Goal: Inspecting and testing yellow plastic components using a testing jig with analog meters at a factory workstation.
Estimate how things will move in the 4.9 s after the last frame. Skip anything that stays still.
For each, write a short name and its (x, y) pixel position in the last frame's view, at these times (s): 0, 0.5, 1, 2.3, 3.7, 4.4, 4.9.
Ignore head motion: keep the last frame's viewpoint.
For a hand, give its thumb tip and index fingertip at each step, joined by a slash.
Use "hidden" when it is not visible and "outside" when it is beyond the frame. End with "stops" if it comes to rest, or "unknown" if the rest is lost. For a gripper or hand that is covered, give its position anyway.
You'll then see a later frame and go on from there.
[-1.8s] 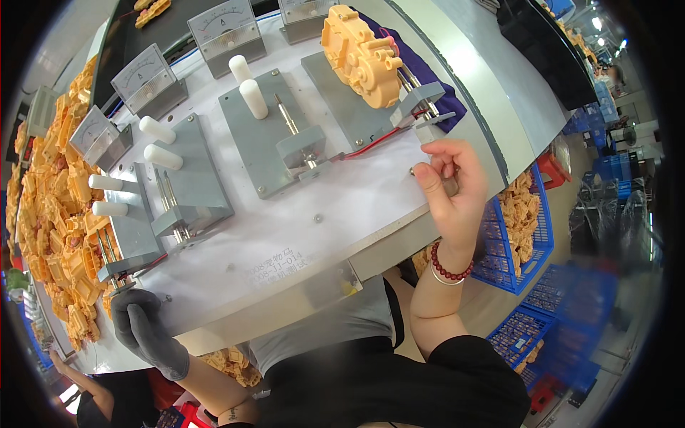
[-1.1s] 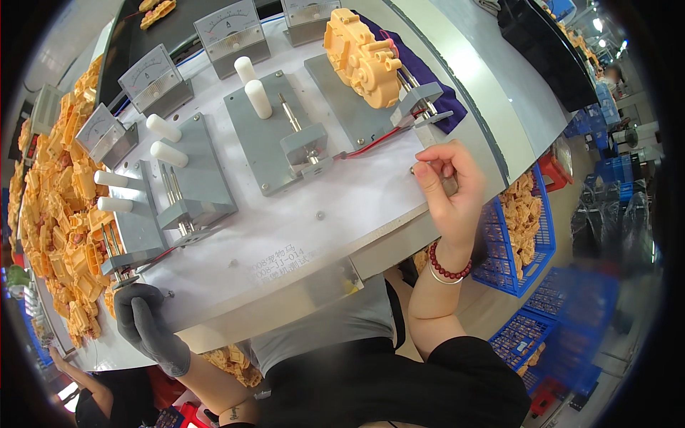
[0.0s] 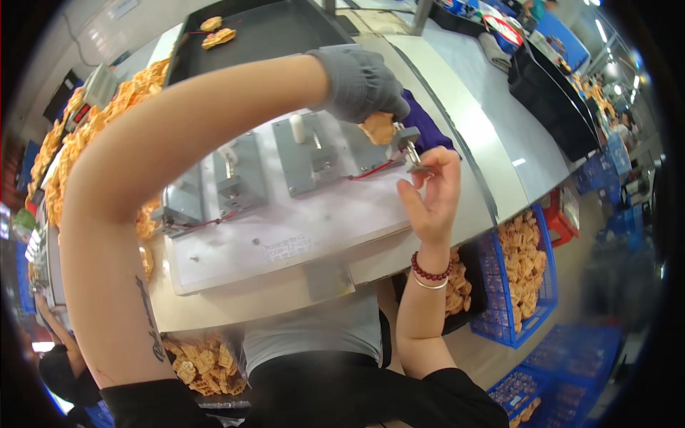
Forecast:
yellow plastic gearbox: (376, 120) (98, 368) hidden hidden hidden hidden hidden
yellow plastic gearbox: hidden hidden hidden (130, 276) (169, 181) stops
yellow plastic gearbox: hidden hidden hidden hidden (132, 226) (102, 232) (246, 154)
metal probe slider: (177, 230) hidden hidden (183, 245) (174, 231) stops
metal probe slider: (233, 203) (233, 203) (233, 203) (233, 203) (233, 203) (249, 221) (246, 223)
metal probe slider: (421, 169) hidden hidden hidden (418, 147) stops
left hand: (366, 109)/(391, 112) (91, 369)/(70, 341) outside (107, 284)/(118, 255) (142, 240)/(125, 236) (99, 241)/(72, 227) (241, 118)/(239, 117)
right hand: (401, 181)/(422, 162) (440, 160)/(463, 129) (389, 183)/(407, 148) (197, 266)/(181, 246) (284, 227)/(294, 172) (259, 246)/(252, 209) (257, 254)/(243, 216)

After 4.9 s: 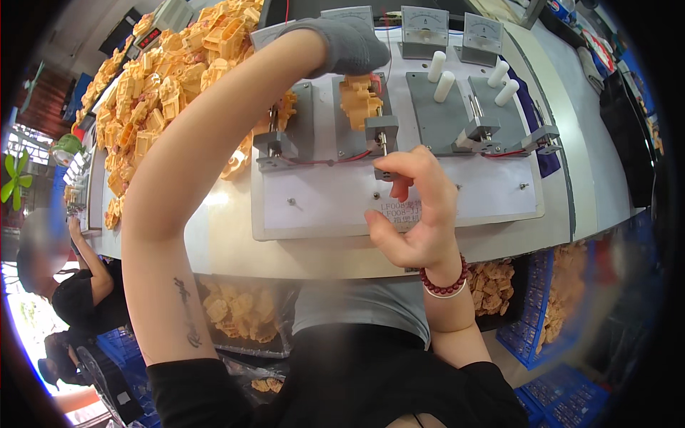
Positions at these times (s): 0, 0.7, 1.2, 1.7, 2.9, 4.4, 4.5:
yellow plastic gearbox: hidden (237, 153) (214, 172) (450, 50) (450, 85) stops
metal probe slider: (387, 172) (385, 147) stops
metal probe slider: (485, 146) (485, 146) (490, 151) (489, 171) (488, 152) stops
metal probe slider: (549, 148) (549, 148) (549, 148) (549, 148) (549, 148) (542, 164) (546, 167)
left hand: (363, 57)/(357, 56) (240, 169)/(228, 149) (217, 191)/(196, 168) (437, 47)/(455, 42) (216, 25)/outside (566, 50)/(544, 6) (553, 46)/(531, 8)
right hand: (378, 210)/(381, 164) (508, 191)/(531, 153) (470, 186)/(496, 140) (461, 195)/(481, 162) (524, 189)/(562, 159) (520, 174)/(542, 159) (518, 175)/(540, 158)

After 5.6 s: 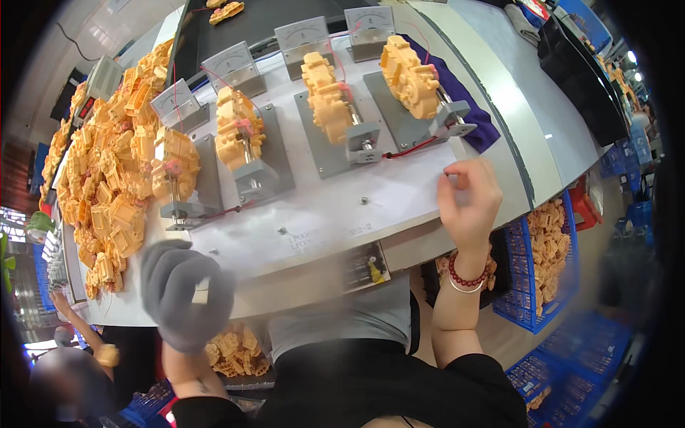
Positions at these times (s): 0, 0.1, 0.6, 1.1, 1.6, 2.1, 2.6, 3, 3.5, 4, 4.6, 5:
left hand: (214, 267)/(207, 261) (208, 258)/(200, 251) (223, 249)/(216, 253) (307, 237)/(293, 233) (300, 228)/(288, 241) (304, 229)/(290, 236) (310, 234)/(290, 236) (308, 236)/(292, 237) (307, 234)/(290, 237) (303, 246)/(291, 237) (215, 258)/(209, 247) (216, 264)/(213, 247)
right hand: (444, 177)/(454, 168) (445, 179)/(452, 175) (451, 181)/(458, 178) (367, 205)/(378, 204) (522, 155)/(520, 117) (512, 96)/(450, 75) (501, 99)/(447, 74) (477, 108)/(442, 73) (486, 112)/(444, 75) (404, 189)/(407, 175) (389, 202)/(388, 190) (386, 203)/(386, 191)

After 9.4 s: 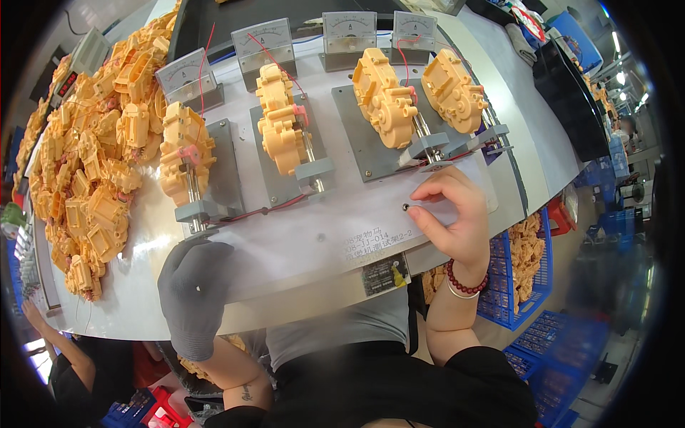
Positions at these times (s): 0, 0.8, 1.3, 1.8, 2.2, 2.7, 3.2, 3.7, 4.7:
left hand: (221, 267)/(214, 254) (221, 265)/(216, 255) (194, 249)/(191, 238) (191, 249)/(187, 239) unknown
right hand: (415, 209)/(419, 197) (415, 209)/(420, 198) (403, 205)/(412, 196) (403, 206)/(412, 199) (401, 204)/(409, 194) (384, 302)/(405, 278) (385, 372)/(352, 351) (379, 295)/(384, 283) (391, 211)/(393, 206)

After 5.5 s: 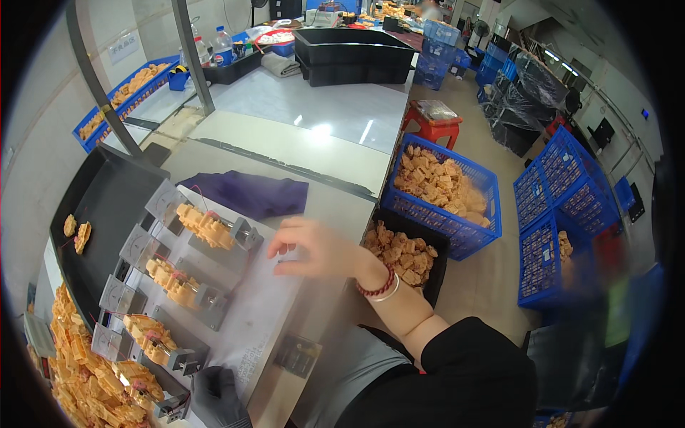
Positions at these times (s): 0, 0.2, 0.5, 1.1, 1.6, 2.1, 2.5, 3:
left hand: (225, 373)/(218, 372) (221, 391)/(212, 390) (211, 417)/(202, 417) stops
right hand: (278, 270)/(277, 257) (271, 265)/(269, 250) (263, 278)/(273, 257) outside/(337, 422) outside outside/(345, 425) outside/(354, 421) outside/(353, 427)

